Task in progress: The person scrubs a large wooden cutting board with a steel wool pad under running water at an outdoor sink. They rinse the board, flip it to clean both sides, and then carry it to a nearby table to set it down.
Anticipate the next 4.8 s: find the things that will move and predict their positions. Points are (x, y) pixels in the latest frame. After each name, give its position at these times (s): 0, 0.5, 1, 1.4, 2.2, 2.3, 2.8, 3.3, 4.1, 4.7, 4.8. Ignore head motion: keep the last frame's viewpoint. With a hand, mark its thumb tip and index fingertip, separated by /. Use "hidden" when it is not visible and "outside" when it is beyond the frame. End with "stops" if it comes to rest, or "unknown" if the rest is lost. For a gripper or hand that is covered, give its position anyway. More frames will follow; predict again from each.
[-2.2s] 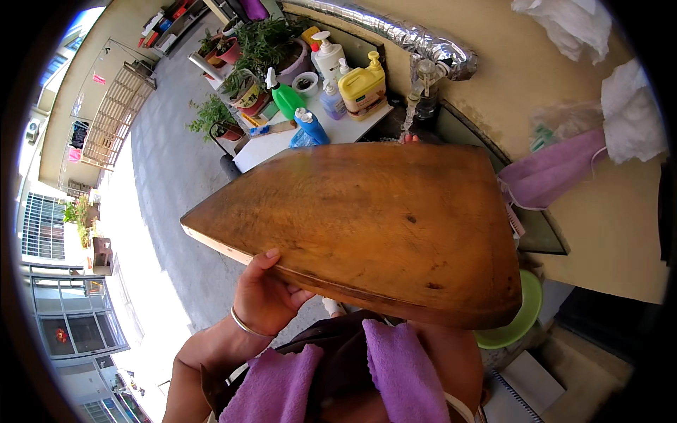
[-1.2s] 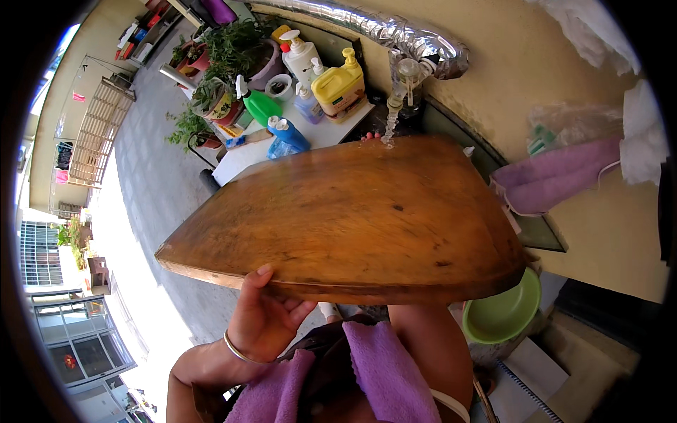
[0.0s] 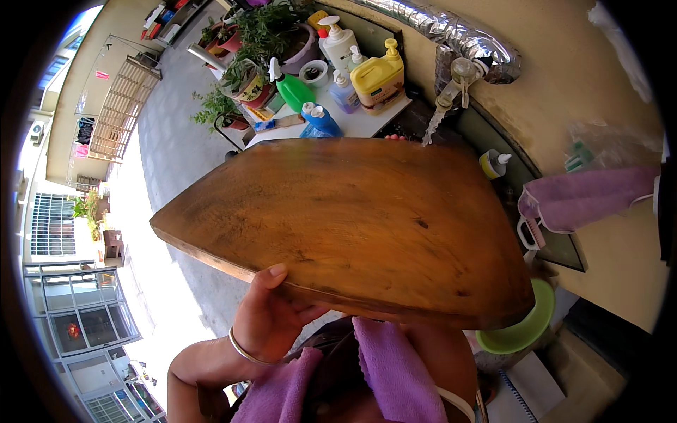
large wooden cutting board: (354, 225) (335, 258) (294, 267) (277, 265) (279, 266) (280, 266) (292, 267) (295, 270) (290, 269) (296, 278) (295, 280)
white pump bottle with blue label: hidden hidden (412, 241) (412, 241) (412, 241) (412, 241) (412, 241) (424, 202) (462, 144) stops
faucet handle: (462, 69) (462, 69) (462, 69) (462, 69) (462, 69) (452, 63) hidden hidden (457, 52) hidden hidden
left hand: (279, 267)/(307, 257) (259, 269)/(285, 248) (199, 260)/(221, 240) (202, 265)/(222, 244) (216, 271)/(234, 255) (213, 271)/(230, 253) (213, 274)/(229, 256) (208, 280)/(222, 258) (213, 280)/(227, 259) (207, 278)/(219, 261) (207, 275)/(218, 258)

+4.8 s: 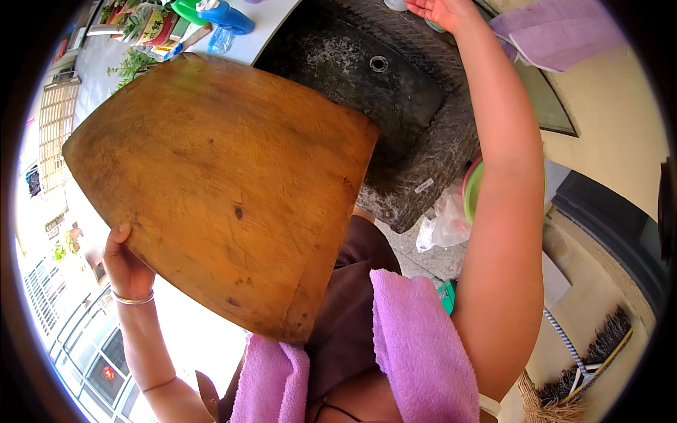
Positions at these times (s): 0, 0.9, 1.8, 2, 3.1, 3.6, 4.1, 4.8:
large wooden cutting board: (224, 190) (222, 172) (210, 166) (194, 178) (156, 302) (166, 328) (156, 333) (144, 333)
left hand: (124, 224)/(135, 201) (126, 221)/(140, 201) (157, 217)/(165, 203) (141, 226)/(149, 212) (156, 329)/(159, 320) (178, 352)/(181, 346) (169, 350)/(170, 346) (154, 350)/(155, 346)
right hand: outside (453, 197)/(452, 196) (370, 137)/(343, 137) (364, 144)/(334, 141) (123, 246)/(131, 246) (139, 300)/(144, 297) (136, 312)/(137, 310) (130, 316)/(133, 315)

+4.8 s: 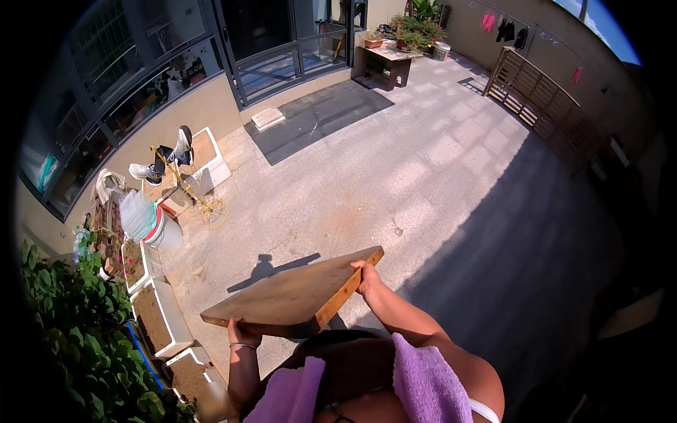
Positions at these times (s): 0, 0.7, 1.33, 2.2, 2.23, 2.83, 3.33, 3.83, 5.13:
large wooden cutting board: (296, 294) (344, 158) (379, 101) (386, 66) (387, 66) (386, 70) (384, 71) (383, 64) (393, 64)
left hand: (242, 315)/(248, 306) (306, 140)/(312, 142) (354, 76)/(358, 81) (367, 50)/(370, 54) (367, 50)/(370, 54) (370, 59)/(371, 62) (368, 60)/(369, 63) (369, 50)/(370, 55) (365, 63)/(364, 63)
right hand: (354, 261)/(349, 261) (398, 149)/(395, 151) (419, 94)/(417, 97) (412, 59)/(412, 62) (412, 59)/(412, 62) (402, 65)/(402, 67) (395, 64)/(395, 67) (392, 57)/(391, 60) (344, 103)/(343, 106)

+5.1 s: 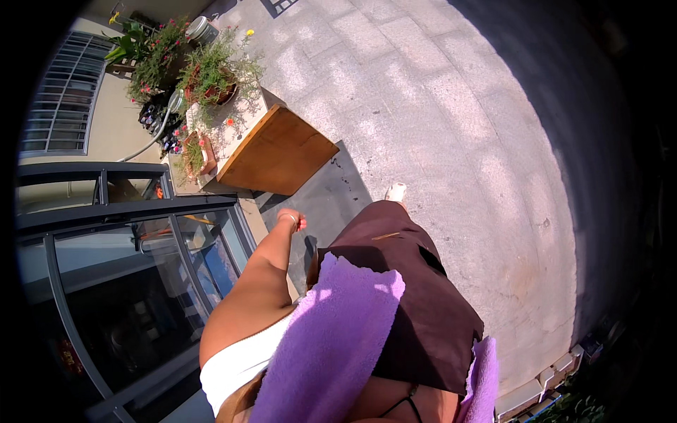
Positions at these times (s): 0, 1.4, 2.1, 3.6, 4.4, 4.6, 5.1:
left hand: (302, 217)/(304, 220) (527, 151)/(521, 153) (652, 223)/(651, 221) (651, 230)/(650, 229) unknown
right hand: (474, 306)/(472, 306) (603, 292)/(602, 291) (600, 306)/(598, 306) unknown

